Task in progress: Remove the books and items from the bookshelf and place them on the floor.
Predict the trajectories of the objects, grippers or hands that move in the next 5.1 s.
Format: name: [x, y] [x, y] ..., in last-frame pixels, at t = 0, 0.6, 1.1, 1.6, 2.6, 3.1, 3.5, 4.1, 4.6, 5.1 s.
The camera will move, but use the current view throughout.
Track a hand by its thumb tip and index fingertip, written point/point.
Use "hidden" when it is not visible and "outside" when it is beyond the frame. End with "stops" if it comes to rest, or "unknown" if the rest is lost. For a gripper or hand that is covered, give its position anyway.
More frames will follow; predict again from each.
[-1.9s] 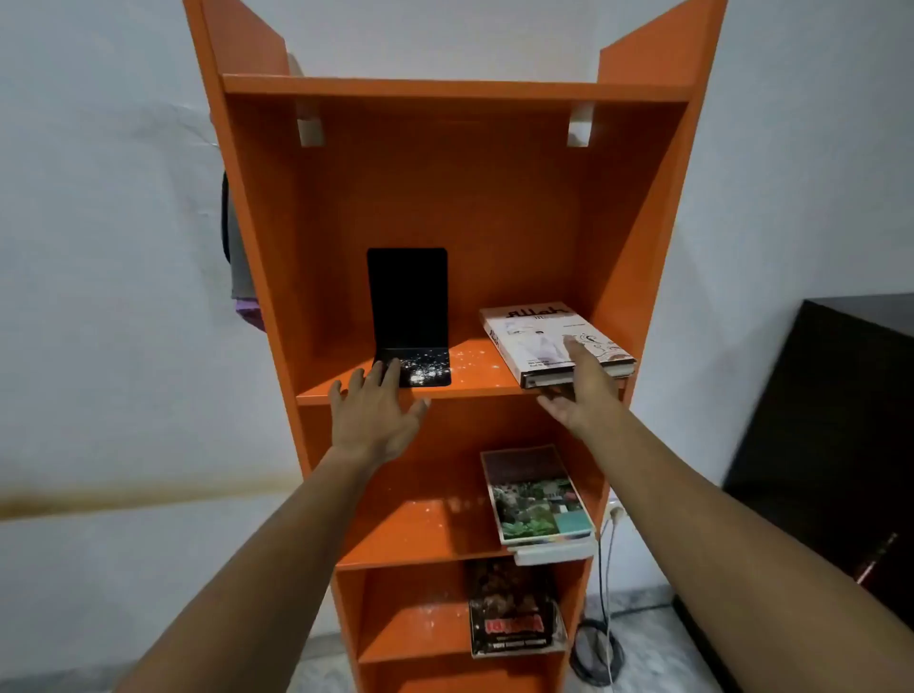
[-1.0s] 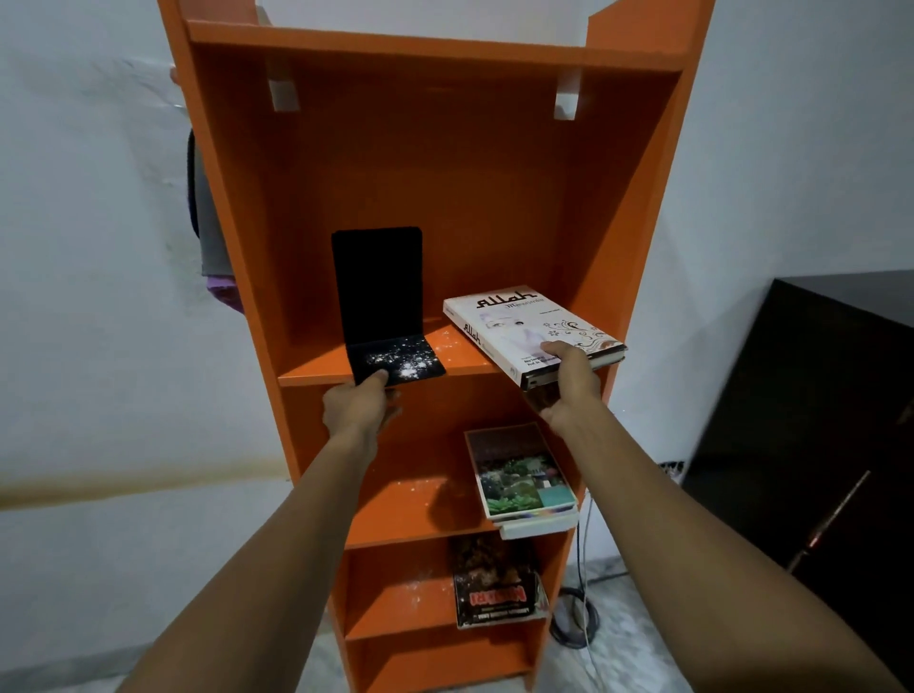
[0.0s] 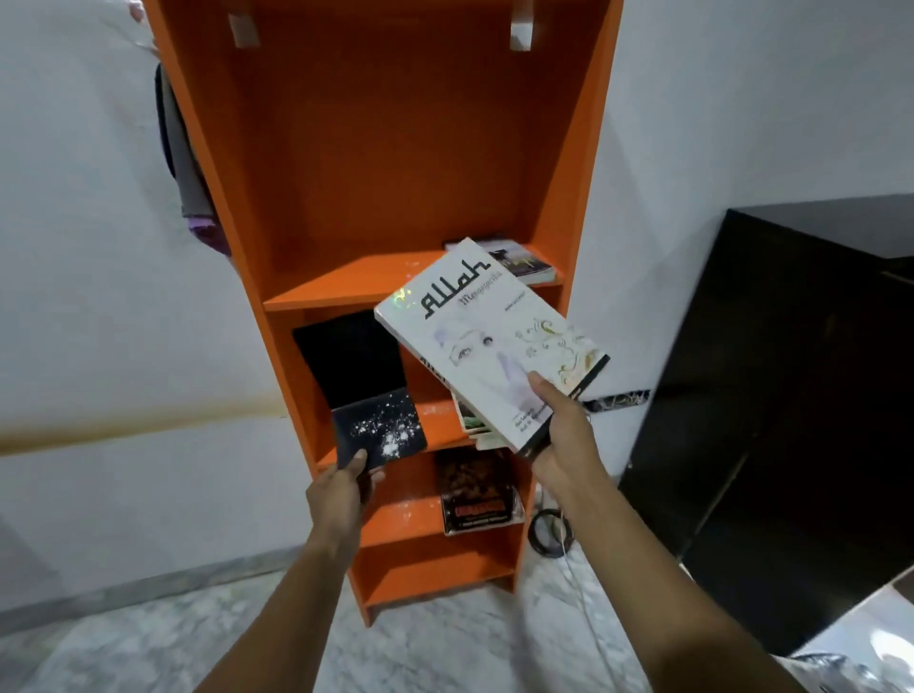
black metal bookend: [363, 389] [348, 240] [349, 240] [350, 246] [365, 246] [365, 246] [361, 249] [357, 274] [387, 469] [418, 635]
white book titled Allah: [491, 342] [496, 256] [486, 250] [482, 247] [464, 250] [476, 250] [485, 256] [494, 281] [512, 502] [487, 631]
blue-covered book: [511, 261] [511, 261] [511, 261] [511, 261] [482, 275] [479, 278] [484, 288] [493, 298] [478, 575] [484, 677]
left hand: [365, 455]/[368, 455] [355, 316]/[358, 317] [347, 309]/[352, 312] [345, 314]/[351, 314] [355, 308]/[361, 310] [357, 308]/[359, 309] [357, 316]/[360, 316] [346, 348]/[353, 347] [375, 540]/[381, 540] [410, 684]/[413, 686]
right hand: [521, 378]/[529, 363] [500, 264]/[526, 280] [482, 258]/[491, 272] [484, 277]/[490, 278] [467, 252]/[507, 265] [484, 263]/[503, 266] [501, 254]/[524, 287] [507, 293]/[513, 305] [537, 523]/[543, 520] [500, 641]/[507, 645]

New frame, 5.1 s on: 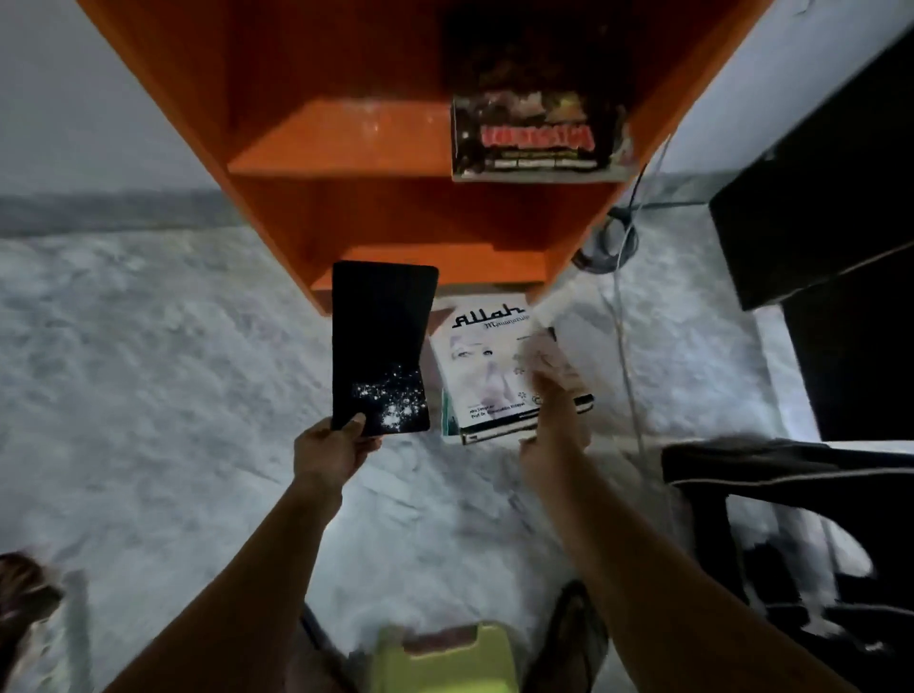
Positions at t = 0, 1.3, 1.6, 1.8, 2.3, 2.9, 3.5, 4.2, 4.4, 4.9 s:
black metal bookend: [381, 350] [394, 410] stops
white book titled Allah: [506, 361] [463, 404] [463, 404] [463, 404] [463, 404] [463, 404] [463, 404] hidden hidden hidden
blue-covered book: [493, 426] [508, 365] [508, 365] [508, 365] [508, 365] [508, 365] hidden hidden hidden hidden
worn dark Misteri magazine: [537, 103] [537, 103] [562, 2] outside outside hidden [325, 247] [480, 375] [485, 397] [483, 394]
stack of books with garden cover: hidden hidden hidden hidden hidden hidden [654, 303] [481, 442] [484, 457] hidden
left hand: [362, 417]/[367, 420] [475, 224]/[463, 232] [485, 124]/[470, 177] [479, 107]/[480, 149] [524, 40]/[526, 42] [434, 28]/[440, 40] [281, 355]/[298, 324] [454, 411]/[458, 406] [467, 432]/[473, 425] [469, 424]/[451, 404]
right hand: [527, 379]/[536, 385] [527, 214]/[523, 211] [542, 137]/[537, 162] [541, 157]/[544, 153] outside/[687, 29] outside [610, 396]/[601, 374] [481, 444]/[478, 443] [496, 453]/[490, 448] [525, 431]/[519, 430]

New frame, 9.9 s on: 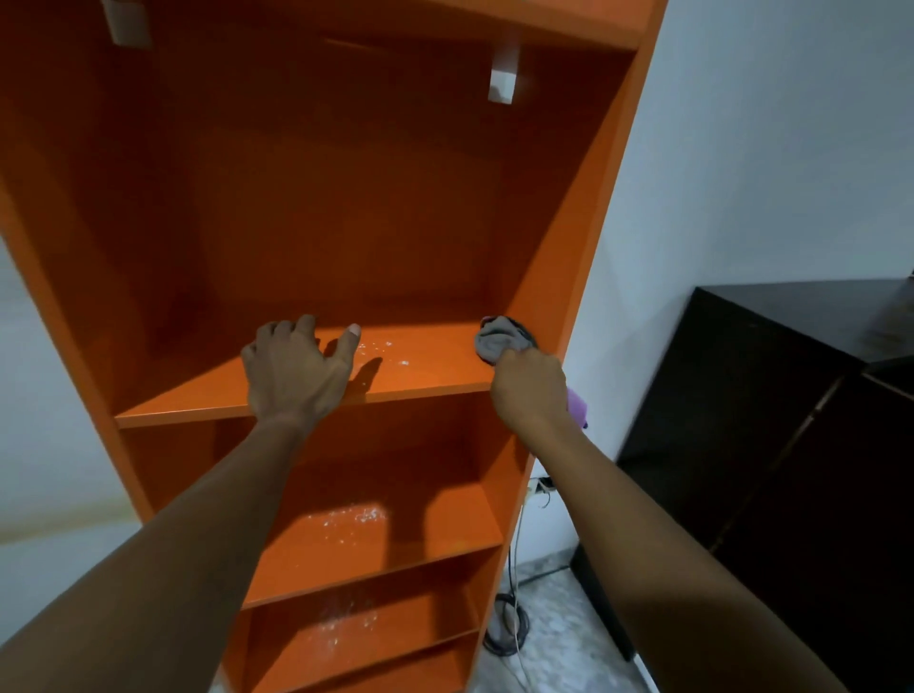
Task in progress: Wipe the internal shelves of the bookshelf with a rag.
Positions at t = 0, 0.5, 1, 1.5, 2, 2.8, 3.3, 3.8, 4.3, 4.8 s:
gray and purple rag: [517, 354] [512, 320] [485, 315] [426, 309] [372, 386] [373, 358] [258, 330] [219, 365] [196, 419] [476, 395]
left hand: [352, 325]/[309, 334] [360, 331]/[321, 344] [359, 329]/[320, 330] [353, 325]/[317, 323] [297, 322]/[280, 311] [124, 392]/[92, 382] [122, 381]/[107, 379] [120, 385]/[107, 383] [153, 438]/[89, 397] [362, 467]/[315, 385]
right hand: [517, 373]/[508, 373] [518, 346]/[509, 311] [448, 321]/[467, 319] [413, 308]/[419, 317] [344, 385]/[323, 379] [362, 331]/[349, 335] [223, 311]/[222, 318] [178, 347]/[187, 352] [208, 433]/[179, 398] [477, 376]/[476, 357]

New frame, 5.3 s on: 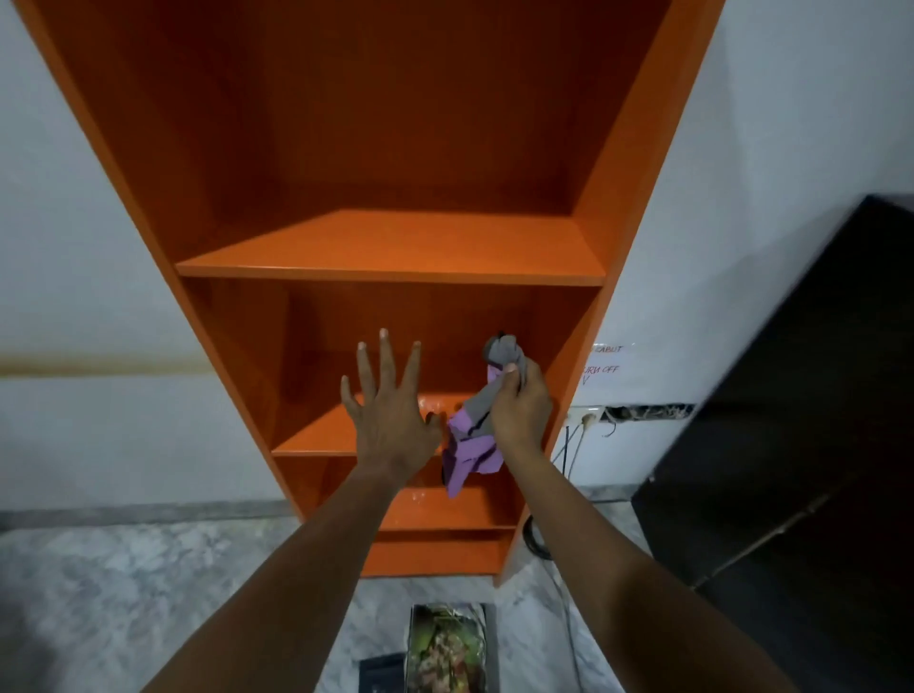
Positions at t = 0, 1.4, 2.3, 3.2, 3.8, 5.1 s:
gray and purple rag: [486, 412] [452, 389] [379, 461] [405, 387] [334, 388] [308, 446]
left hand: [434, 418]/[413, 342] [381, 429]/[356, 402] [305, 443]/[292, 444] [292, 435]/[276, 438] [284, 436]/[269, 439] [249, 502]/[258, 453]
right hand: [515, 365]/[511, 359] [419, 366]/[426, 353] [372, 468]/[362, 479] [380, 373]/[395, 370] [308, 382]/[310, 355] [292, 469]/[281, 458]

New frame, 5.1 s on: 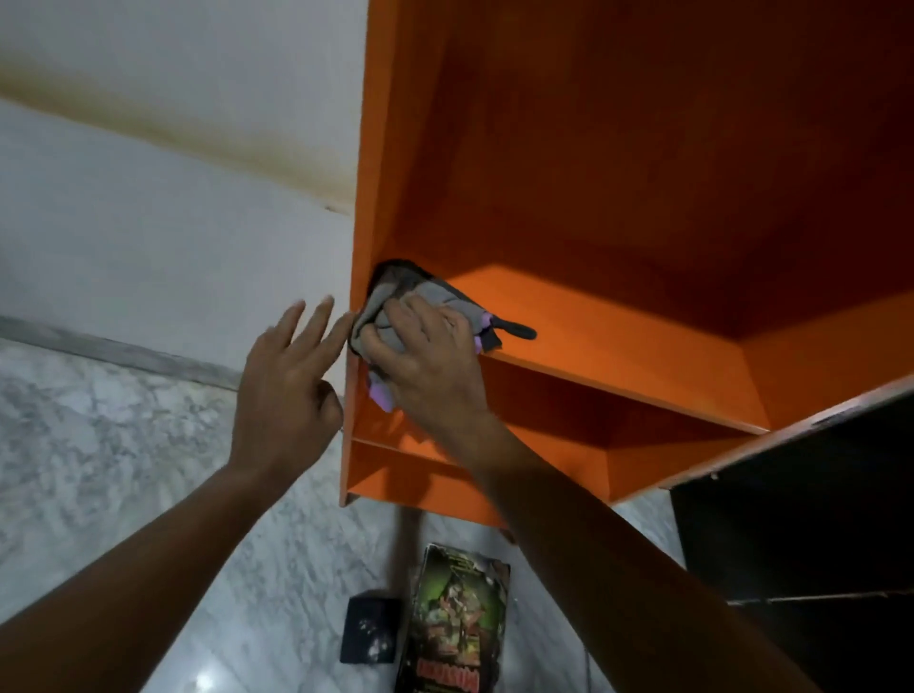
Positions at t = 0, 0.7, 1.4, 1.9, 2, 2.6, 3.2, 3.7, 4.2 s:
gray and purple rag: [418, 321] [694, 416] [567, 492] [580, 432] [580, 421] [538, 431] [542, 426] [501, 381] [459, 466]
left hand: [317, 383]/[345, 307] [560, 422]/[574, 378] [484, 487]/[478, 442] [463, 422]/[445, 393] [460, 418]/[439, 390] [458, 419]/[437, 390] [451, 417]/[435, 391] [451, 417]/[440, 385] [414, 443]/[410, 417]
right hand: [386, 350]/[373, 327] [688, 408]/[702, 396] [582, 462]/[575, 453] [561, 425]/[561, 430] [562, 412]/[560, 411] [518, 427]/[516, 418] [538, 398]/[535, 405] [484, 364]/[493, 350] [427, 436]/[417, 427]

